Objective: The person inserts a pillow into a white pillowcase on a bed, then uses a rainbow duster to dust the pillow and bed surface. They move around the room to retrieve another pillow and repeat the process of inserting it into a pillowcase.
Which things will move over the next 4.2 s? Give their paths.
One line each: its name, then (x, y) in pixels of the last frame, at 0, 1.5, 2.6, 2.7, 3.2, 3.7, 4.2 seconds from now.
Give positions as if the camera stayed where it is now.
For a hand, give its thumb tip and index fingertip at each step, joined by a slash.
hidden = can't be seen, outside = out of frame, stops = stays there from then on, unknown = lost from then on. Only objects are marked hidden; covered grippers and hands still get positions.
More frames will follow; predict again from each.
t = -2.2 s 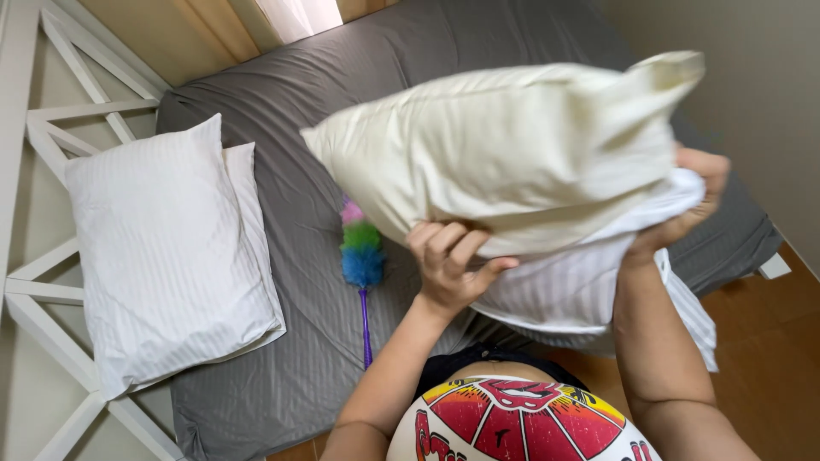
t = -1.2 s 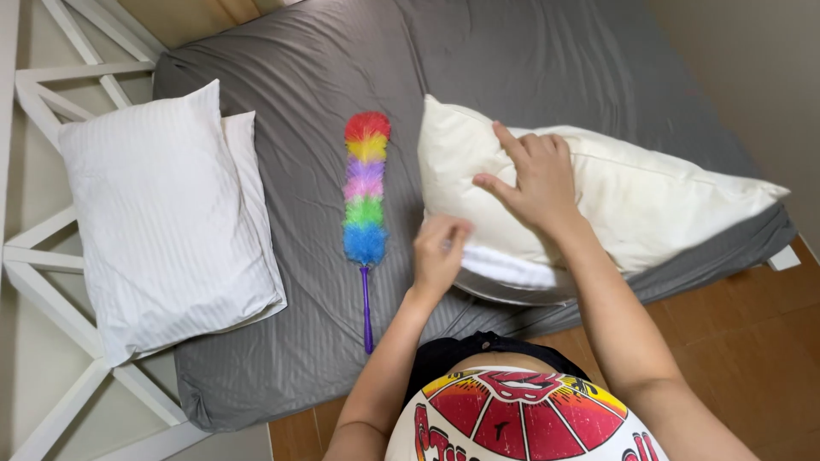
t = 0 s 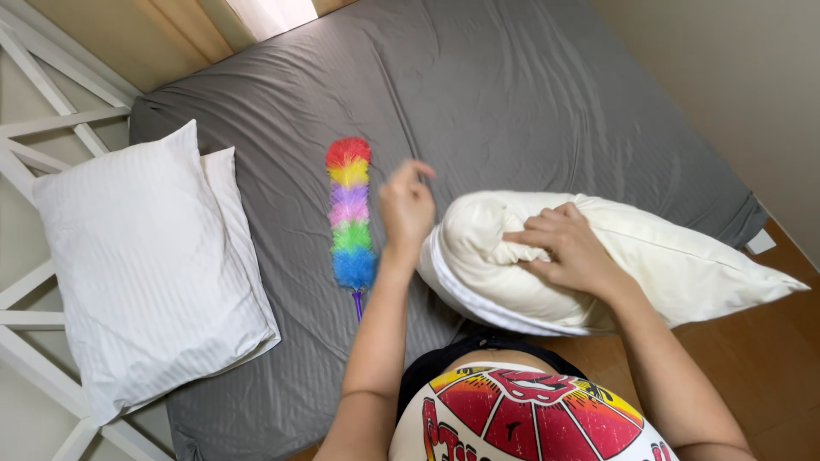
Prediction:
cream pillow: (602, 260) (608, 262) (603, 275) (602, 274) (603, 253) (588, 224) (590, 209)
white striped pillowcase: (480, 307) (484, 300) (472, 295) (473, 297) (476, 289) (489, 288) (512, 283)
left hand: (413, 186)/(426, 169) (471, 201)/(476, 191) (474, 173)/(444, 181) (471, 202)/(442, 205) (460, 163)/(453, 187) (488, 264)/(480, 245) (511, 258)/(493, 245)
right hand: (530, 265)/(507, 242) (474, 256)/(487, 242) (475, 238)/(491, 202) (477, 233)/(489, 194) (479, 223)/(472, 192) (507, 264)/(516, 252) (549, 275)/(582, 275)

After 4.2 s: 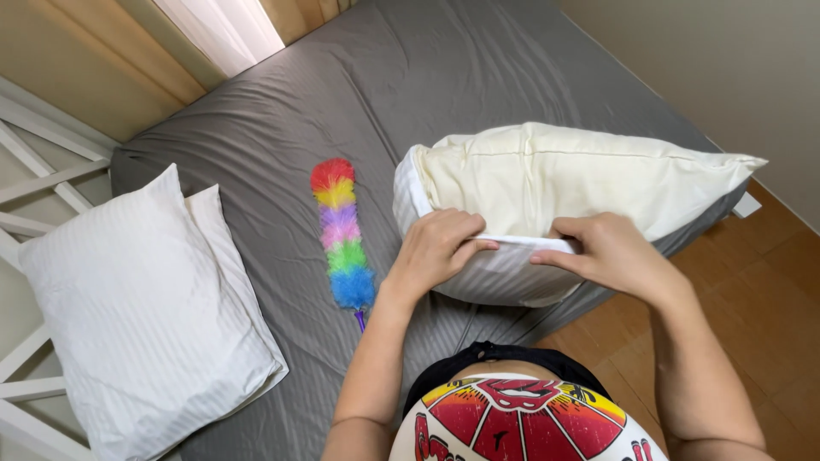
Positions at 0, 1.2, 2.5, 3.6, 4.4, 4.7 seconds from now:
cream pillow: (564, 186) (558, 179) (548, 242) (533, 252) (535, 220) (532, 202)
white striped pillowcase: (500, 269) (516, 281) (541, 304) (526, 304) (536, 278) (541, 264)
left hand: (494, 244)/(475, 234) (449, 237)/(408, 237) (491, 225)/(490, 203) (398, 165)/(407, 153) (466, 239)/(454, 218) (469, 228)/(455, 227)
right hand: (535, 257)/(567, 252) (645, 252)/(643, 247) (597, 207)/(595, 207) (608, 249)/(624, 219) (566, 256)/(560, 231) (576, 265)/(562, 237)

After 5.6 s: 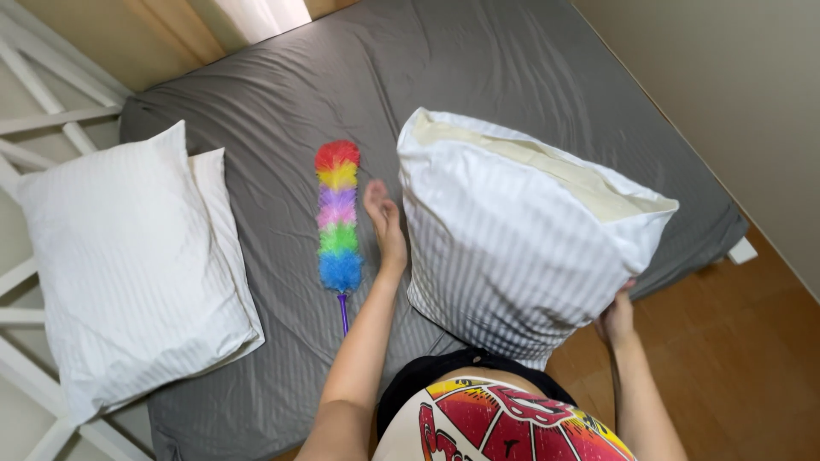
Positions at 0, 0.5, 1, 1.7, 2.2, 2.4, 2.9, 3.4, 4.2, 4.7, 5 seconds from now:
cream pillow: (545, 166) (528, 142) (289, 147) hidden hidden hidden hidden hidden hidden hidden hidden
white striped pillowcase: (519, 243) (496, 227) (325, 287) (36, 244) (74, 222) (69, 219) (69, 219) (69, 219) (152, 227) (132, 202) (159, 195)
rainbow duster head: (338, 215) (338, 215) (338, 215) (338, 215) (338, 215) (324, 169) (260, 158) (232, 140) (153, 90) (103, 178) (84, 212)
purple duster handle: (343, 315) (343, 315) (343, 315) (343, 315) (343, 315) (369, 304) (298, 270) (257, 98) (181, 228) (127, 122) (271, 301)
left hand: (390, 204)/(377, 184) (410, 267)/(411, 260) (331, 340)/(323, 326) outside (146, 269)/(115, 262) (127, 267)/(95, 266) (156, 278)/(90, 278) (126, 283)/(83, 287) (162, 311)/(163, 341) (128, 247)/(103, 269) (135, 280)/(157, 282)
right hand: (630, 278)/(601, 259) (537, 270)/(549, 258) (389, 267)/(396, 227) (133, 117)/(134, 124) (222, 246)/(227, 225) (352, 260)/(378, 242) (312, 241)/(315, 247) (282, 171)/(290, 182) (221, 218)/(238, 223) (52, 79)/(104, 105) (272, 280)/(287, 280)

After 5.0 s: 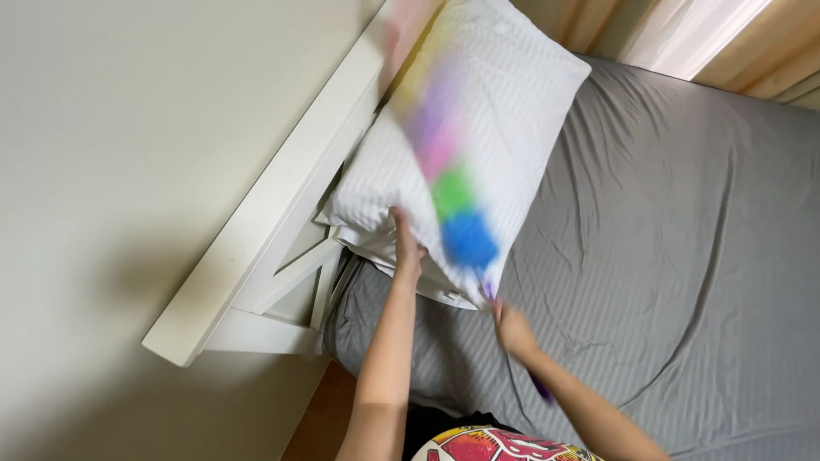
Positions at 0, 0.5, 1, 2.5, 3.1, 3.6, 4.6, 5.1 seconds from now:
white striped pillowcase: (461, 147) (441, 176) (435, 185) stops
rainbow duster head: (436, 141) (466, 143) (499, 145) outside outside outside outside outside
purple duster handle: (519, 346) (668, 239) (548, 348) outside outside outside outside outside
left hand: (401, 214)/(393, 213) (457, 234)/(426, 202) (454, 239)/(443, 210) outside outside outside outside outside
right hand: (496, 301)/(496, 303) (772, 244)/(689, 242) (541, 300)/(536, 326) outside outside outside outside outside

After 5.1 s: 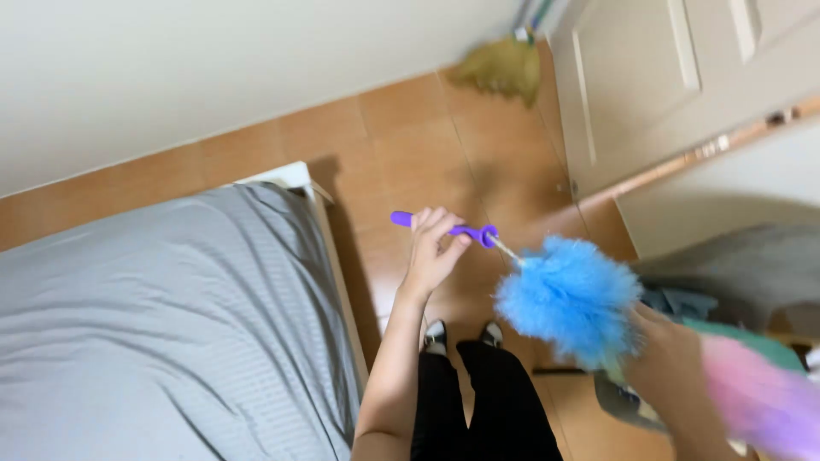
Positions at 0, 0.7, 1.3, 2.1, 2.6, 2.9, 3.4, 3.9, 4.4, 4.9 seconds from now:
rainbow duster head: (679, 359) outside hidden outside outside outside outside outside outside outside
purple duster handle: (443, 227) outside outside outside outside outside outside outside outside outside
left hand: (475, 239)/(463, 228) outside outside outside outside outside outside outside outside outside
right hand: (621, 338)/(612, 307) outside outside outside outside outside outside outside outside outside

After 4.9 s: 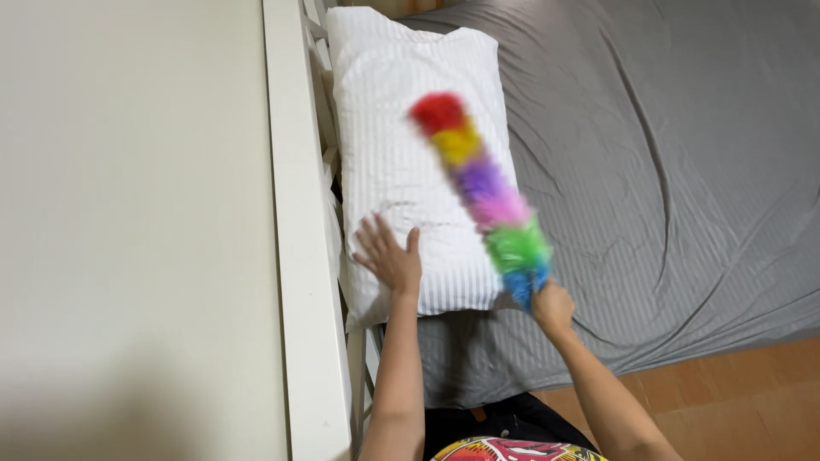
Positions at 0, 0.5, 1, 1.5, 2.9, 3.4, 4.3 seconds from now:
white striped pillowcase: (423, 166) (437, 159) (421, 149) (378, 54) (374, 42) (374, 42) hidden
rainbow duster head: (484, 195) (580, 218) stops
left hand: (414, 228)/(373, 213) (396, 260)/(338, 266) (373, 212)/(380, 245) (278, 77)/(295, 95) (531, 293)/(524, 276) outside outside
right hand: (534, 277)/(545, 286) (527, 252)/(543, 251) (544, 175)/(547, 174) (495, 44)/(500, 34) (531, 303)/(532, 291) outside outside

